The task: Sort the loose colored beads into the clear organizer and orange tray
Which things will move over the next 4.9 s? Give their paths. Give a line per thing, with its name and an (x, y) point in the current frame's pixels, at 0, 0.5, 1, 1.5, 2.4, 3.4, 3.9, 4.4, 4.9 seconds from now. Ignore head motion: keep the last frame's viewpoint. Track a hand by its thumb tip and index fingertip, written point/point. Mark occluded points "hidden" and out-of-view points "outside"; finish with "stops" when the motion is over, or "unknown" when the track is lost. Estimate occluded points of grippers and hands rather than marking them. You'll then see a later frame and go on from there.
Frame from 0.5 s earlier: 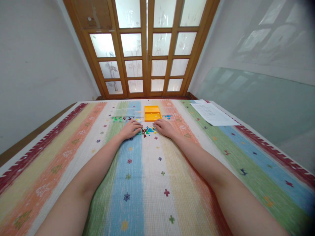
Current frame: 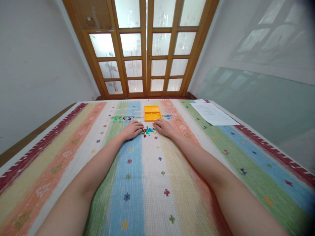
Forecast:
dark red bead: (142, 130) (141, 127) (131, 118) hidden hidden hidden hidden hidden hidden
green bead: hidden hidden hidden hidden (137, 127) (134, 125) (133, 122) (119, 116) hidden
left hand: (142, 130)/(145, 129) (141, 127)/(144, 126) (132, 120)/(135, 118) (136, 126)/(139, 126) (138, 128)/(141, 129) (134, 127)/(136, 127) (133, 124)/(134, 123) (120, 117)/(120, 116) (129, 121)/(131, 120)

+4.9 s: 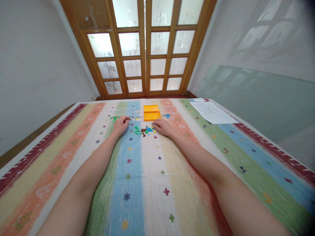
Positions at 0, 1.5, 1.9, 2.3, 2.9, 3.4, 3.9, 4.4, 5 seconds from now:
left hand: (128, 121)/(130, 120) (140, 129)/(142, 130) (140, 129)/(142, 129) (141, 129)/(143, 129) (146, 132)/(149, 132) (147, 135)/(150, 135) (147, 132)/(148, 133) (147, 130)/(148, 130) (150, 132)/(151, 133)
right hand: (154, 126)/(152, 126) (150, 131)/(147, 129) (151, 130)/(148, 130) (151, 128)/(150, 128) (151, 127)/(150, 128) (152, 127)/(151, 128) (152, 126)/(151, 128) (154, 122)/(154, 124) (154, 122)/(154, 125)

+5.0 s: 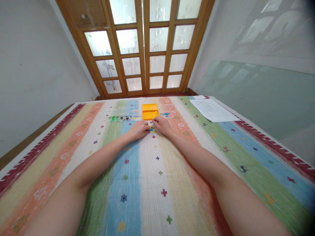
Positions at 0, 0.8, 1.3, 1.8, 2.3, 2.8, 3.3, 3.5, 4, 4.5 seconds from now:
yellow bead: hidden hidden hidden hidden hidden (147, 125) (137, 118) (136, 117) hidden hidden
left hand: (149, 131)/(150, 132) (143, 119)/(145, 119) (155, 133)/(155, 133) (154, 133)/(155, 133) (154, 135)/(155, 135) (147, 127)/(148, 128) (135, 119)/(138, 120) (134, 119)/(138, 118) (137, 120)/(139, 114) (147, 127)/(149, 127)
right hand: (153, 121)/(153, 124) (154, 121)/(153, 123) (161, 115)/(159, 117) (159, 116)/(158, 119) (159, 118)/(157, 120) stops

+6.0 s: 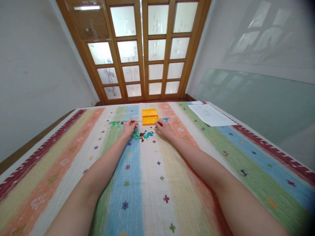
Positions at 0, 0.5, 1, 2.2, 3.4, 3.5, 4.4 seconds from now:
left hand: (137, 123)/(137, 123) (136, 122)/(135, 120) (143, 131)/(144, 130) (140, 124)/(139, 124) (148, 132)/(150, 132) (149, 134)/(152, 134) (151, 136)/(149, 135)

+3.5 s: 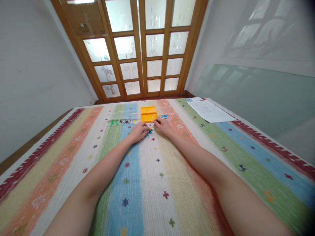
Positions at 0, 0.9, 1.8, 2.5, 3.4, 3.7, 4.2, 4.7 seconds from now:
yellow bead: hidden hidden hidden (148, 131) (137, 121) (135, 121) hidden hidden
left hand: (149, 132)/(152, 131) (150, 133)/(149, 132) (149, 132)/(148, 132) (148, 132)/(149, 133) (138, 120)/(138, 122) (137, 119)/(136, 121) (136, 121)/(135, 118) (147, 130)/(151, 128)

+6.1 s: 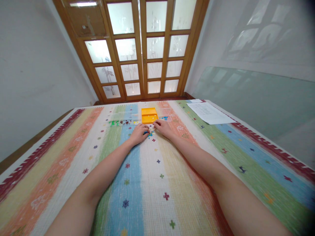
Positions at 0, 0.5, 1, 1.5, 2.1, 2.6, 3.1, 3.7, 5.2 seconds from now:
yellow bead: (149, 132) (144, 126) (137, 121) stops
left hand: (149, 134)/(150, 135) (144, 127)/(145, 127) (137, 123)/(138, 122) stops

